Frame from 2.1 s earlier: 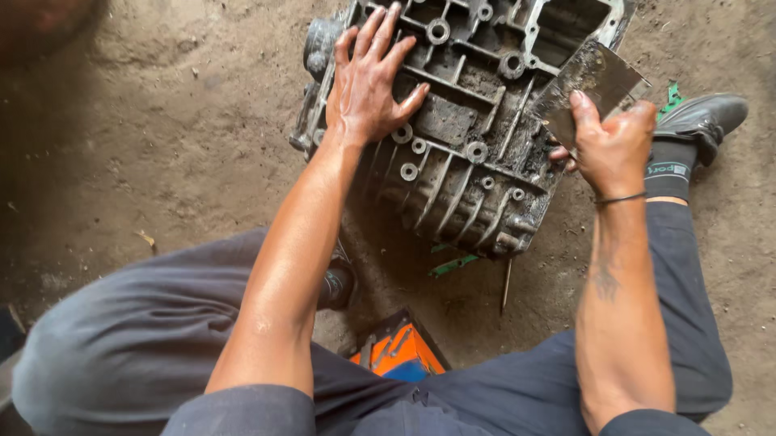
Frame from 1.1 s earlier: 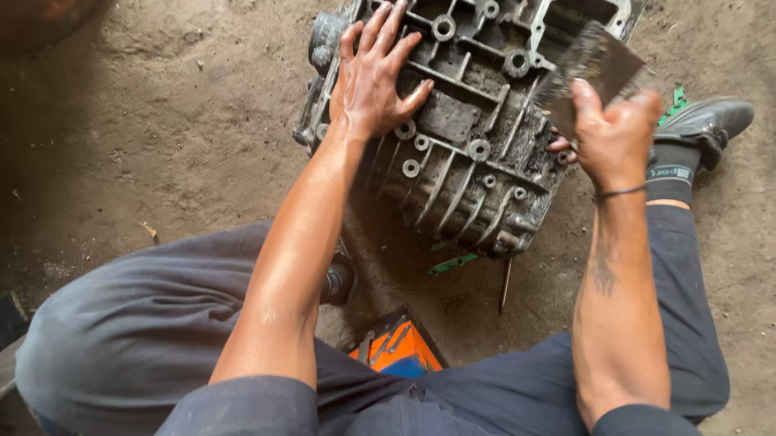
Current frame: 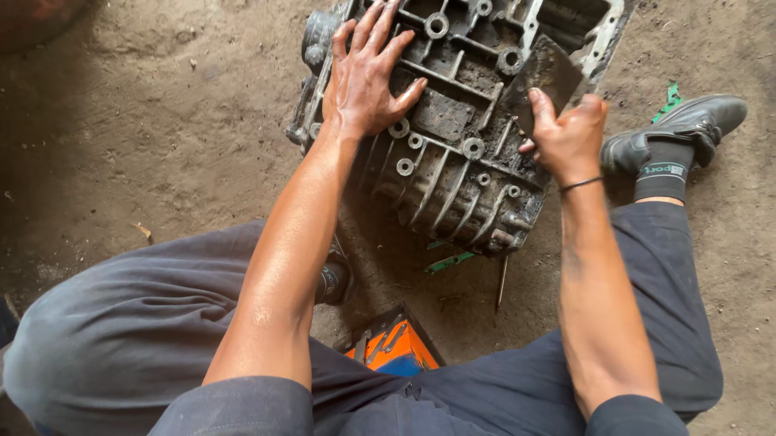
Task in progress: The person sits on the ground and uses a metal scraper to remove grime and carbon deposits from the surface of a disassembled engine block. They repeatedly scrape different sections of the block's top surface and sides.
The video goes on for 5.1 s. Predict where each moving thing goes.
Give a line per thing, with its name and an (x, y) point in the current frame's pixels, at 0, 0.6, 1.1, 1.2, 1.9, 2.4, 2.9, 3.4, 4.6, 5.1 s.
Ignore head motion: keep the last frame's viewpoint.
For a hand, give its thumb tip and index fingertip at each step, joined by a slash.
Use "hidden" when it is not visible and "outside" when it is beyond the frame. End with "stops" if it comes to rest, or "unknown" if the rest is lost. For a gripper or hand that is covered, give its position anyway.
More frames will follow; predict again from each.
flat metal scraper: (546, 85) (575, 81) (561, 73) (560, 79) (581, 77) (537, 106) (594, 50) (587, 55) (577, 52) (592, 51)
right hand: (534, 89)/(551, 117) (560, 87)/(555, 112) (546, 80)/(543, 105) (540, 86)/(547, 117) (562, 86)/(572, 129) (523, 128)/(567, 145) (578, 55)/(597, 68) (564, 53)/(576, 55) (562, 60)/(580, 84) (574, 60)/(586, 106)

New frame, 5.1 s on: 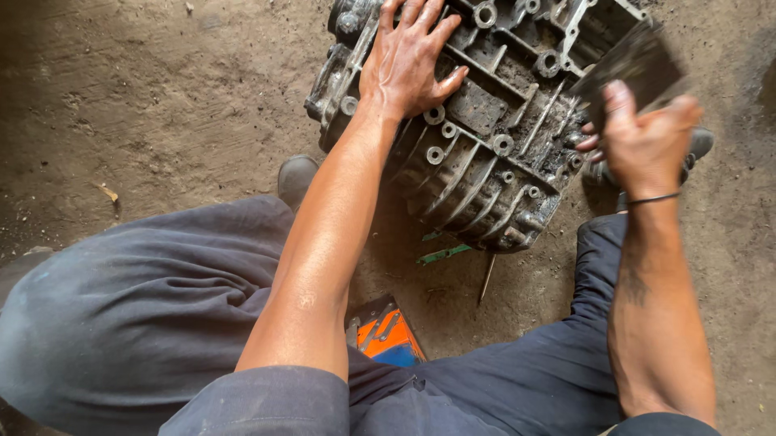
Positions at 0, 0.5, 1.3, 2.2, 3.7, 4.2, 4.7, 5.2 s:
flat metal scraper: (632, 78) (602, 73) (619, 68) (612, 76) (607, 74) (601, 65) (609, 64) (597, 83)
right hand: (616, 82)/(614, 126) (589, 73)/(601, 92) (604, 73)/(600, 109) (597, 76)/(601, 114) (596, 85)/(593, 118) (589, 83)/(583, 114) (593, 73)/(594, 117) (580, 90)/(586, 121)

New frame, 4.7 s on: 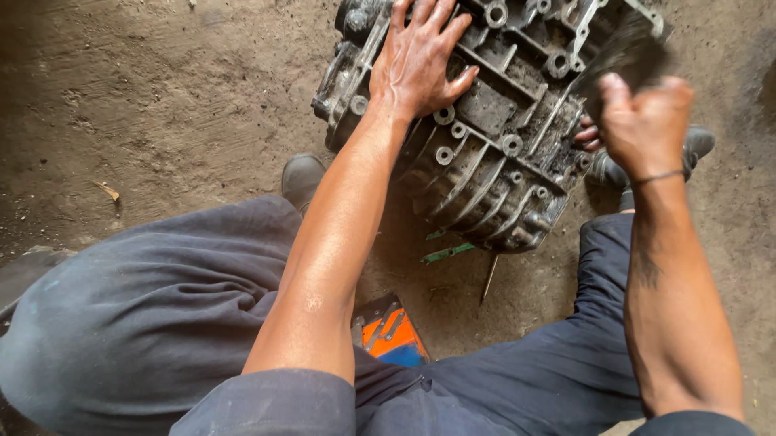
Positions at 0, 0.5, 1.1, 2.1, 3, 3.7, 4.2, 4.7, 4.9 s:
flat metal scraper: (623, 63) (611, 81) (637, 80) (599, 96) (597, 85) (600, 91) (539, 210) (505, 245) (511, 240)
left hand: (471, 70)/(464, 16) (473, 68)/(465, 10) (470, 69)/(463, 13) (466, 73)/(461, 18) (462, 69)/(456, 11) (459, 73)/(456, 16) (479, 57)/outside (500, 244)/(510, 228) (507, 234)/(508, 222)
right hand: (607, 72)/(607, 116) (594, 89)/(600, 120) (615, 81)/(611, 104) (583, 99)/(580, 110) (585, 90)/(586, 108) (587, 98)/(582, 111) (535, 213)/(524, 228) (491, 253)/(493, 245) (503, 251)/(506, 237)

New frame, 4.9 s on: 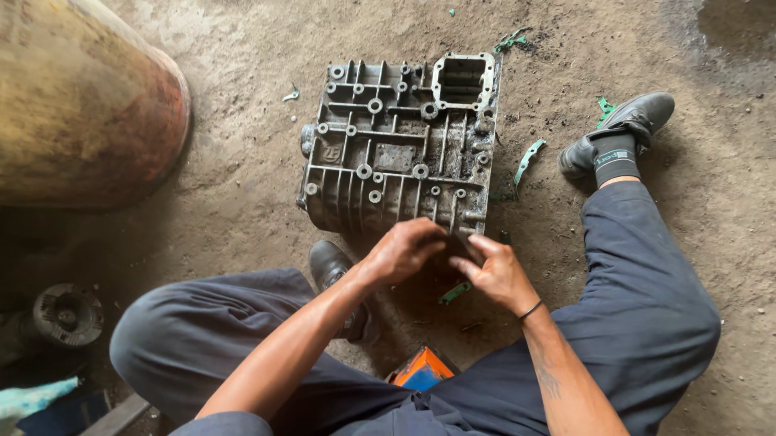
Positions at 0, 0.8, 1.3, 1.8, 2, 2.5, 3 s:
flat metal scraper: (455, 251) (447, 184) (457, 127) (460, 116) (460, 112) (460, 106) (461, 123)
left hand: (442, 246)/(443, 237) (433, 181)/(429, 163) (351, 157)/(326, 133) (350, 155)/(323, 131) stops
right hand: (454, 263)/(455, 251) (442, 191)/(437, 190) (460, 142)/(470, 140) (464, 130)/(472, 123) (464, 132)/(482, 132) (454, 127)/(468, 135) (464, 137)/(485, 134)

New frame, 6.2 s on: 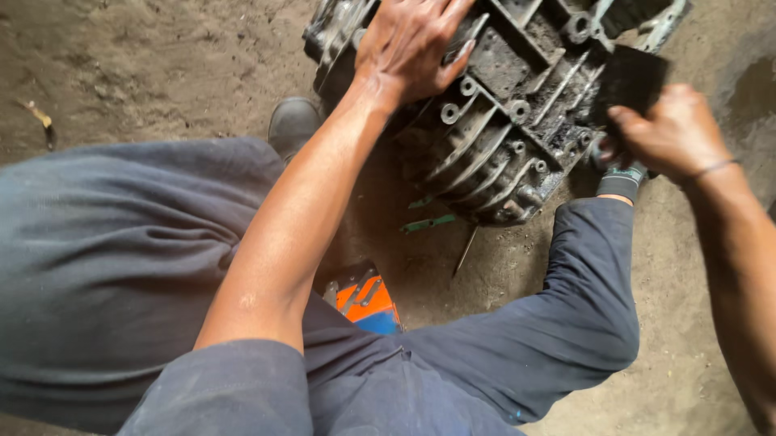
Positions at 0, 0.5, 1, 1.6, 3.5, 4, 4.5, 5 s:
flat metal scraper: (628, 87) (599, 106) (626, 87) (620, 97) (607, 94) (606, 93) (588, 113) (592, 117)
left hand: (466, 39)/outside (471, 38)/outside (473, 41)/(457, 15) (467, 44)/outside (470, 46)/outside (468, 50)/outside (468, 54)/outside (464, 48)/(460, 6)
right hand: (621, 109)/(634, 115) (613, 131)/(616, 133) (606, 112)/(610, 131) (605, 119)/(617, 143) (609, 120)/(628, 137) (612, 113)/(629, 129) (612, 141)/(625, 136) (630, 141)/(610, 117)

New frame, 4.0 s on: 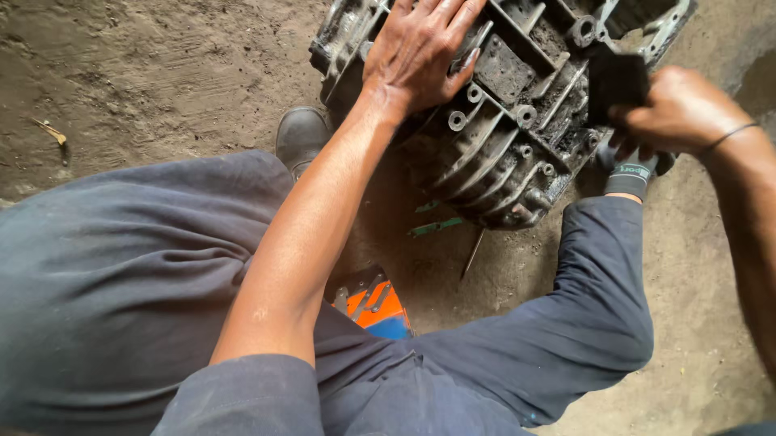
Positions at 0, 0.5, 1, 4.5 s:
flat metal scraper: (617, 88) (598, 109) (603, 113) (596, 116)
left hand: (474, 51)/outside (474, 57)/outside (469, 50)/(465, 7) (468, 51)/outside
right hand: (623, 109)/(641, 124) (624, 137)/(637, 131) (643, 137)/(621, 113) (629, 149)/(612, 125)

